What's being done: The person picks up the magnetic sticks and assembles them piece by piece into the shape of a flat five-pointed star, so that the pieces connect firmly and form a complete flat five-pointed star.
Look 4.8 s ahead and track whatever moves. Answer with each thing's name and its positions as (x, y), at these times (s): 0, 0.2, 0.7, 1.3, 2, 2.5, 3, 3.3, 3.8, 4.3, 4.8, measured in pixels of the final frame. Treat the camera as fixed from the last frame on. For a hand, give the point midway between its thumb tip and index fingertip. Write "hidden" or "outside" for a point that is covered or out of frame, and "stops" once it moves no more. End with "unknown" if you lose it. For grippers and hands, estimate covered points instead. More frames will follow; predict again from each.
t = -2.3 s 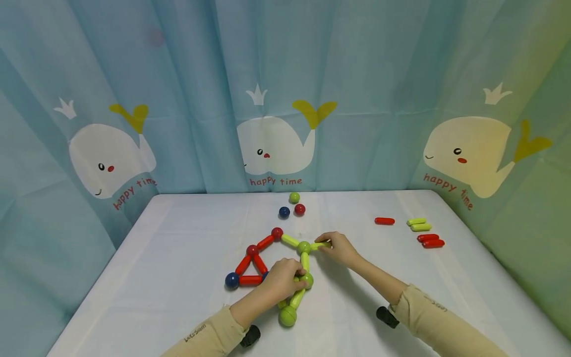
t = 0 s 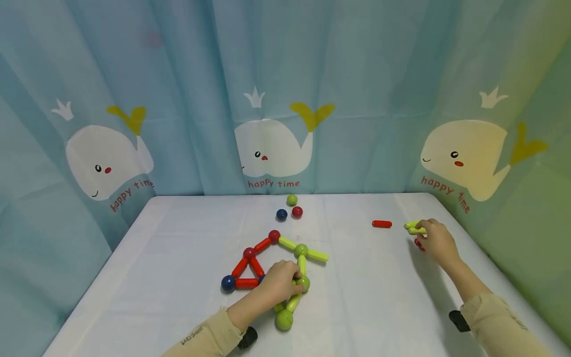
lime green magnetic stick: (417, 231) (417, 230) (417, 231) (414, 230) (410, 228) (406, 224) (396, 225) (381, 230) (358, 246) (329, 266) (317, 277)
right hand: (428, 233) (432, 232) (435, 228) (430, 231) (429, 231) (425, 228) (410, 231) (394, 233) (370, 250) (341, 268) (331, 278)

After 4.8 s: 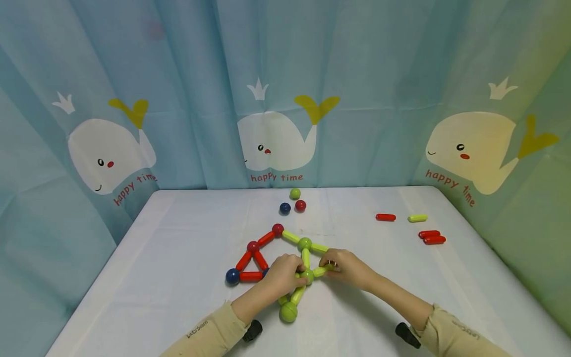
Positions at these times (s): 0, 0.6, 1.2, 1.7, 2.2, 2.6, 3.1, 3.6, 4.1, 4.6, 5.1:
lime green magnetic ball: (295, 194) (295, 194) (295, 194) (295, 194) (295, 194) (295, 194) (297, 192) (298, 191) (301, 190) (306, 191) (311, 196)
right hand: (335, 272) (342, 263) (336, 252) (332, 238) (316, 202) (304, 194) (298, 195) (303, 200) (306, 195) (313, 197) (320, 201)

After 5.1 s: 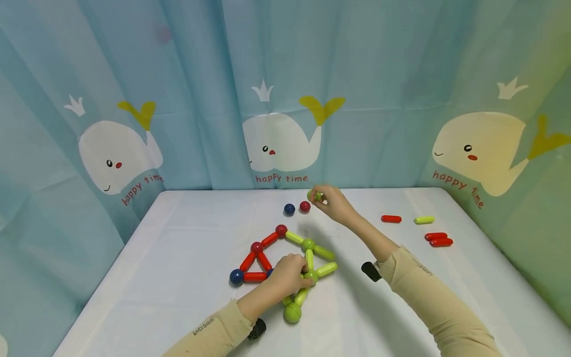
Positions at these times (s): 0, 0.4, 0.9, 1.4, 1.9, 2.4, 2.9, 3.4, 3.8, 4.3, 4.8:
lime green magnetic stick: (325, 253) (325, 253) (325, 253) (325, 253) (325, 253) (324, 253) (327, 268) (319, 285) (307, 297) (299, 297) (304, 295)
lime green magnetic stick: (327, 270) (327, 270) (327, 270) (327, 270) (327, 270) (326, 269) (321, 284) (306, 299) (287, 304) (279, 300) (286, 302)
lime green magnetic ball: (314, 196) (316, 209) (332, 224) (345, 251) (340, 263) (339, 261) (337, 284) (325, 307) (304, 320) (292, 318) (300, 316)
left hand: (320, 281) (320, 281) (320, 282) (321, 284) (322, 284) (321, 289) (311, 290) (288, 289) (273, 281) (267, 274) (296, 283)
right hand: (324, 202) (325, 207) (341, 224) (355, 251) (349, 262) (348, 264) (349, 287) (343, 310) (337, 312) (375, 261) (400, 238)

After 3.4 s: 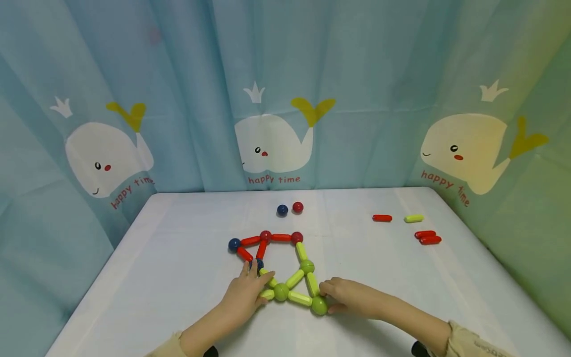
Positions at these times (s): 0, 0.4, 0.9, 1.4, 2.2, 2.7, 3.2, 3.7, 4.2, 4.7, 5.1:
lime green magnetic stick: (312, 285) (301, 297) (293, 296) (301, 292) stops
lime green magnetic stick: (300, 298) (282, 304) (274, 300) (284, 299) stops
lime green magnetic ball: (319, 305) (299, 317) (288, 315) (298, 311) stops
red magnetic stick: (382, 218) (382, 218) (382, 218) (382, 218) (382, 218) (380, 218) (381, 219) (381, 220) (375, 225) (357, 227) (344, 232)
left hand: (282, 289) (267, 282) (261, 275) (290, 284) (312, 279) (312, 278) (314, 275) stops
right hand: (337, 309) (331, 311) (367, 260) (390, 236) (389, 220) (389, 223) (391, 223) (390, 224) (384, 229) (367, 230) (353, 234)

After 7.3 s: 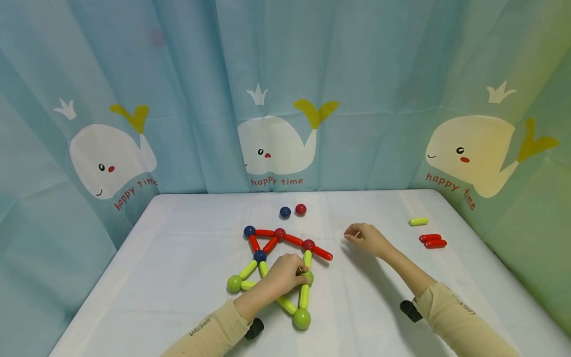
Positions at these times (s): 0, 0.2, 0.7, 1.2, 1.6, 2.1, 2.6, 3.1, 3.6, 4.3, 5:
lime green magnetic stick: (418, 221) (418, 221) (418, 221) (416, 222) (416, 221) (408, 225) (402, 223) (389, 224) (374, 233) (348, 246) (322, 275)
right hand: (356, 237) (372, 229) (403, 222) (426, 224) (428, 224) (425, 226) (415, 224) (401, 227) (385, 235) (360, 250) (336, 277)

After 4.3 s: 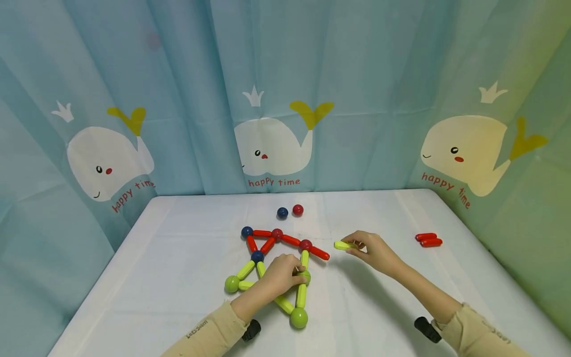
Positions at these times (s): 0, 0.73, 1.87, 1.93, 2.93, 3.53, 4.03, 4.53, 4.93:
lime green magnetic stick: (344, 245) (318, 274) (316, 270) stops
right hand: (356, 249) (333, 276) (332, 268) (332, 267) (333, 231) (310, 213) (293, 213) (292, 221) (295, 225)

